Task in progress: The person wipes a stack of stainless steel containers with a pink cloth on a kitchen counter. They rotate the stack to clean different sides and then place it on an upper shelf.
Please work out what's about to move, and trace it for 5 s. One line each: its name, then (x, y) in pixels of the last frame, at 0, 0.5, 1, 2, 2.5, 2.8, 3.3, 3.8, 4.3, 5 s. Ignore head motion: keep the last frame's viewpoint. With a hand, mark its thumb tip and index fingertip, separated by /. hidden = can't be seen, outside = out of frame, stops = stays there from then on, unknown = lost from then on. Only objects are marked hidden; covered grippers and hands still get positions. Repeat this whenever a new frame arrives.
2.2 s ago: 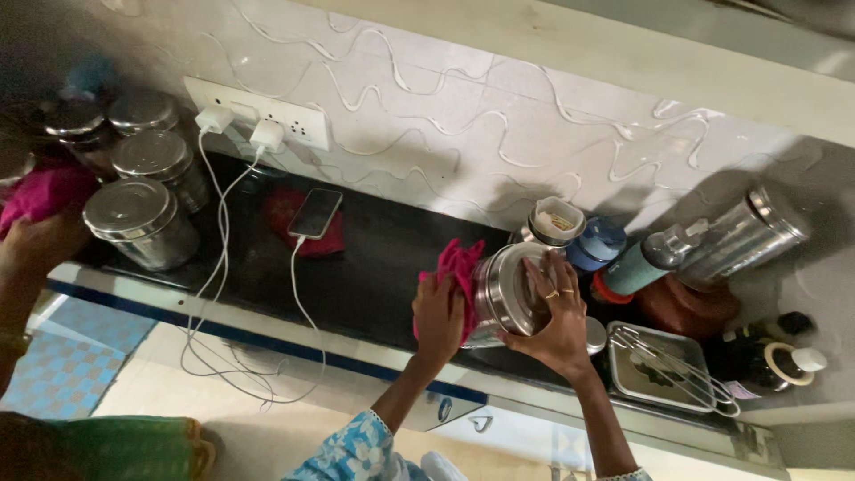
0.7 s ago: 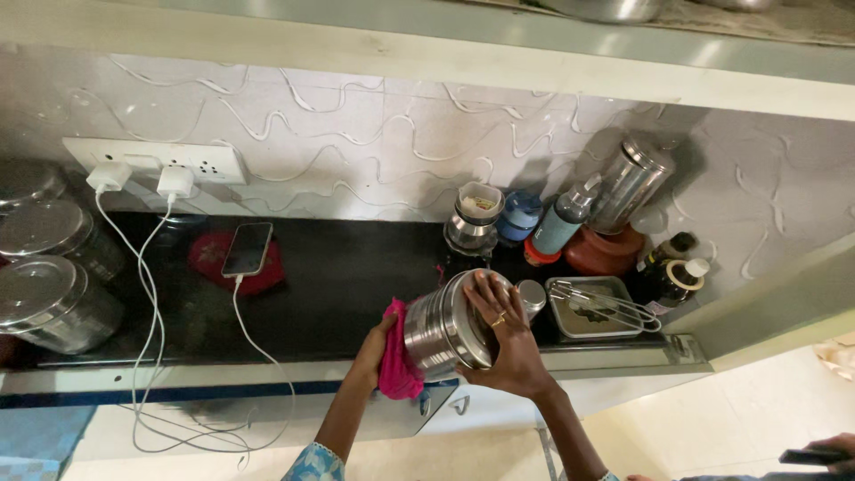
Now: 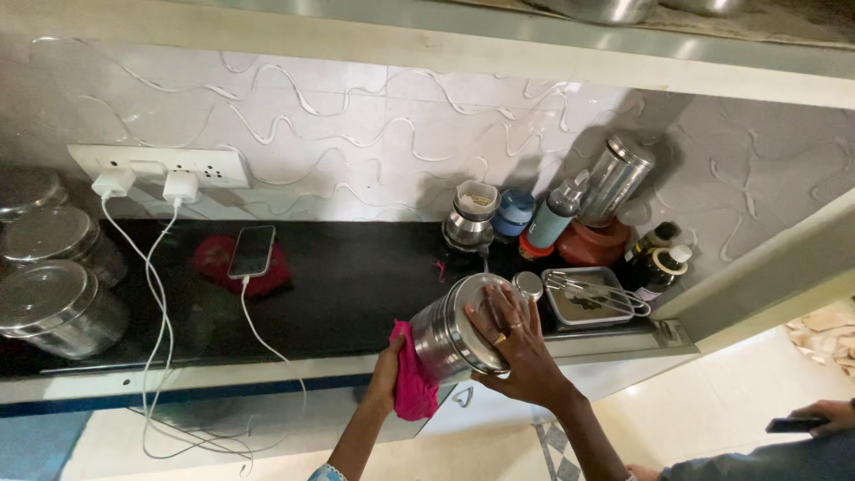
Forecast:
pink cloth: (412, 377) (434, 380) (441, 354) (419, 295) (421, 345) (401, 305) (422, 257) (398, 306) (374, 272) (374, 272)
large steel canister with lid: (461, 330) (477, 316) (494, 307) (478, 306) (466, 295) (451, 297) (456, 287) (451, 292) (465, 294) (621, 190)
left hand: (401, 334)/(423, 336) (418, 338)/(437, 341) (426, 304)/(461, 307) (407, 296)/(442, 292) (407, 315)/(418, 315) (400, 306)/(401, 300) (421, 257)/(425, 242) (408, 281)/(414, 271) (425, 324)/(413, 268) (593, 305)/(547, 212)
right hand: (471, 378)/(466, 309) (470, 351)/(493, 286) (504, 326)/(523, 271) (502, 307)/(524, 265) (469, 307)/(487, 265) (437, 329)/(442, 283) (440, 328)/(490, 258) (444, 330)/(483, 273) (450, 325)/(494, 278) (738, 291)/(831, 145)

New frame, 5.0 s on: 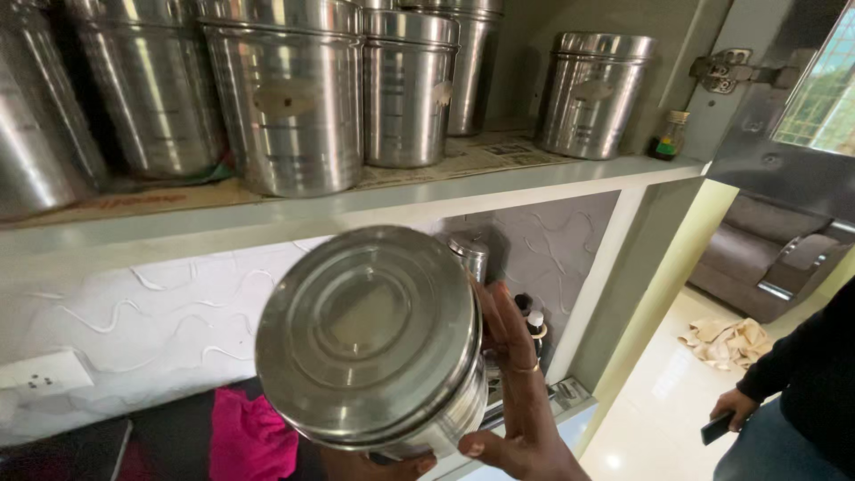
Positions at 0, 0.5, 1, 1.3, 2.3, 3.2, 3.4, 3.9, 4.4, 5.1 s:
large steel canister with lid: (381, 350) (461, 222) (568, 147) (628, 102) (634, 60) (539, 60) (590, 59) hidden hidden hidden
steel canister with lid and oval sticker: (592, 96) (592, 96) (532, 110) (523, 105) (487, 85) (487, 85) (487, 85) (553, 73) (544, 229) (340, 434)
left hand: (429, 435)/(379, 351) (519, 361)/(360, 271) (581, 243)/(371, 159) (639, 158)/(460, 56) (616, 122)/(625, 58) (532, 110)/(531, 93) (586, 71)/(588, 53) (595, 108)/(575, 27) (610, 353)/(546, 291) outside/(294, 465)
right hand: (451, 435)/(503, 287) (604, 179)/(627, 128) (519, 139)/(607, 74) (526, 127)/(567, 60) (642, 105)/(652, 96) (551, 130)/(543, 118) (570, 93)/(554, 95) (631, 39)/(572, 45) unknown

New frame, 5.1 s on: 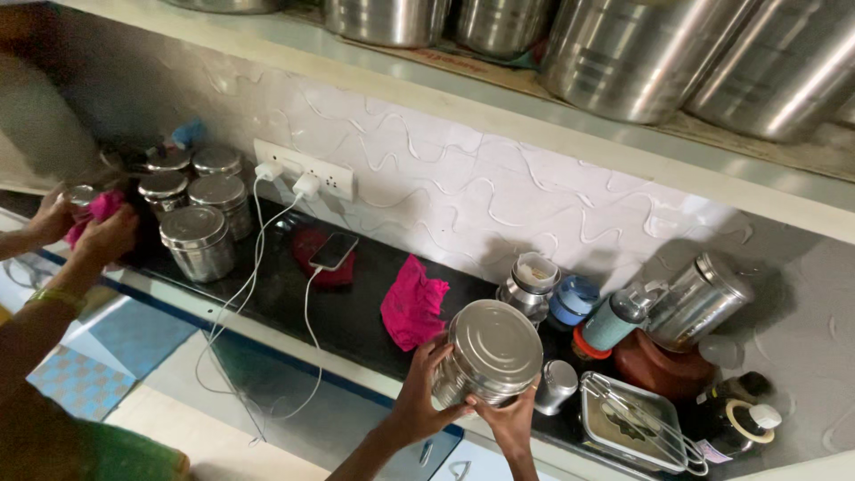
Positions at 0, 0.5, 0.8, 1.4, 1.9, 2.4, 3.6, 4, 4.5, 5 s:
pink cloth: (413, 303) (420, 308) (452, 312) (451, 299) (479, 310) (452, 331) (442, 328) (436, 324) (428, 334) (423, 331)
steel canister with lid and oval sticker: (485, 358) (491, 364) (485, 354) (480, 347) (480, 375) (481, 351) (472, 356) (463, 355) (461, 347) (457, 336)
left hand: (469, 409)/(447, 347) (430, 335)/(428, 304) (449, 317)/(448, 299) (462, 285)/(449, 271) (503, 346)/(507, 321) (468, 317)/(450, 313) (459, 366)/(474, 347) (436, 318)/(430, 308) (441, 345)/(426, 317) (446, 349)/(424, 320)
right hand: (468, 399)/(522, 360) (465, 387)/(524, 360) (464, 381)/(511, 351) (482, 382)/(521, 339) (517, 340)/(510, 330) (518, 334)/(509, 322) (501, 337)/(485, 326) (501, 330)/(486, 317) (495, 328)/(479, 318) (487, 327)/(487, 321)

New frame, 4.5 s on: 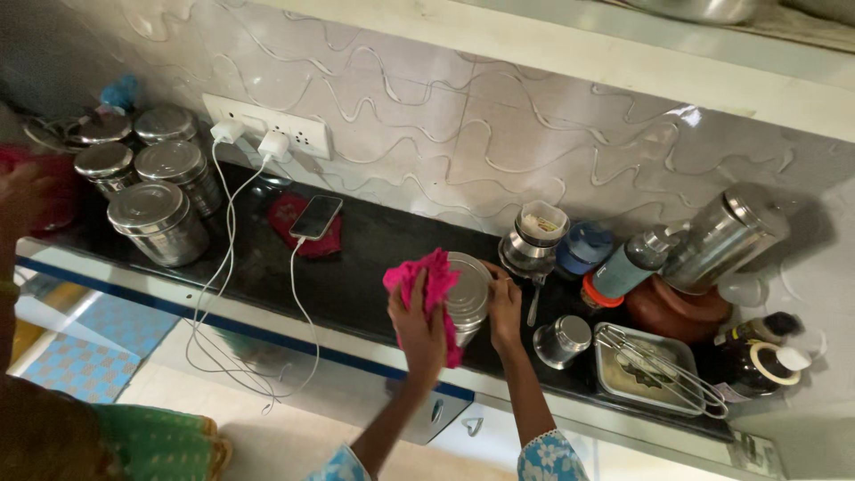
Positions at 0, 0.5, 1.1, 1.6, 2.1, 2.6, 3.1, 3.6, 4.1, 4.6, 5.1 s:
pink cloth: (425, 294) (419, 291) (430, 284) (432, 275) (421, 280) (422, 304) (413, 304) (414, 319) (436, 333) (448, 331) (392, 282)
left hand: (440, 304)/(420, 274) (446, 309)/(419, 278) (437, 292)/(429, 268) (454, 289)/(457, 265) (432, 272)/(428, 254) (410, 284)/(414, 279) (423, 292)/(413, 280) (423, 309)/(413, 292) (452, 337)/(436, 314) (455, 352)/(458, 332) (387, 287)/(379, 282)
right hand: (498, 277)/(480, 267) (490, 277)/(488, 269) (495, 265)/(484, 255) (496, 271)/(490, 263) (496, 271)/(486, 263) (498, 275)/(492, 267) (499, 278)/(495, 269) stops

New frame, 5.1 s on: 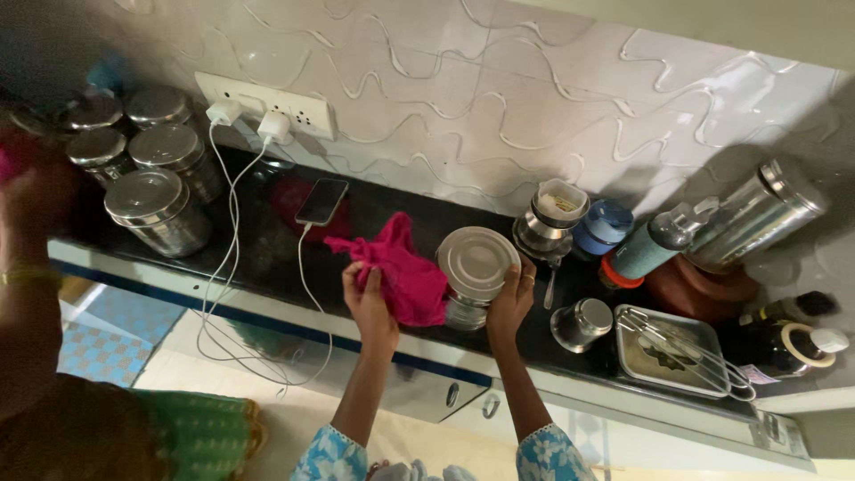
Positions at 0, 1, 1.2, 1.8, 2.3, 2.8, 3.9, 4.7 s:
pink cloth: (398, 271) (422, 297) (410, 330) (484, 280) (476, 257) (432, 300) (438, 336) (461, 363)
steel canister with lid and oval sticker: (476, 275) (474, 282) (470, 283) (458, 278) (469, 284) (478, 282) (478, 298) (473, 295)
left hand: (393, 276)/(384, 271) (446, 257)/(430, 275) (443, 277)/(425, 287) (481, 318)/(484, 286) (493, 278)/(486, 252) (443, 296)/(428, 291) (438, 329)/(424, 303) (456, 361)/(449, 341)
right hand: (516, 266)/(512, 254) (513, 267)/(506, 253) (513, 268)/(507, 255) (498, 286)/(510, 265) (515, 272)/(504, 250) (516, 270)/(506, 249) (516, 293)/(517, 273) (510, 298)/(510, 269)

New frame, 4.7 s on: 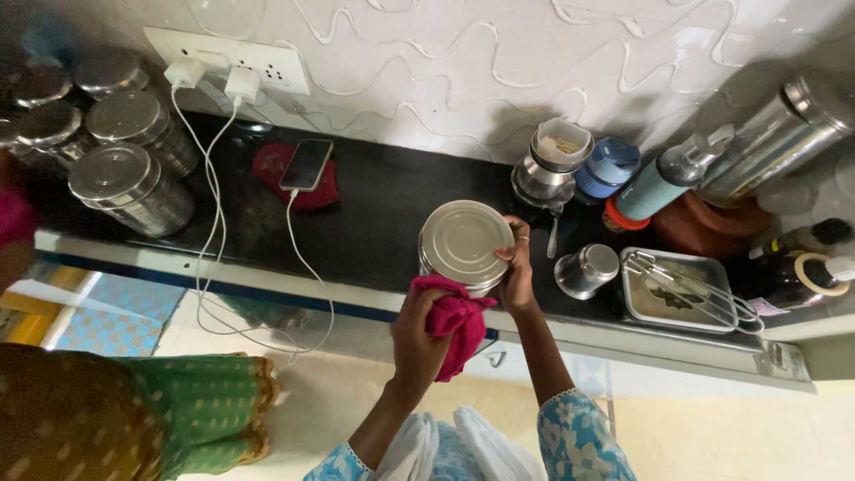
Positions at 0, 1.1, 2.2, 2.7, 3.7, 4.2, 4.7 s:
pink cloth: (454, 322) (442, 322) (443, 317) (443, 308) (442, 327) (451, 215) (410, 236)
steel canister with lid and oval sticker: (464, 251) (447, 240) (440, 241) (439, 237) (437, 241) (449, 253) (449, 242)
left hand: (449, 320)/(441, 301) (452, 318)/(446, 291) (453, 314)/(448, 290) (451, 313)/(446, 286) (442, 307)/(432, 284) (461, 227)/(451, 186) (419, 212)/(395, 212)
right hand: (502, 251)/(501, 221) (480, 247)/(497, 234) (438, 218)/(470, 193) (436, 212)/(465, 196) (439, 212)/(466, 199) (472, 205)/(467, 201) (473, 197)/(472, 197)

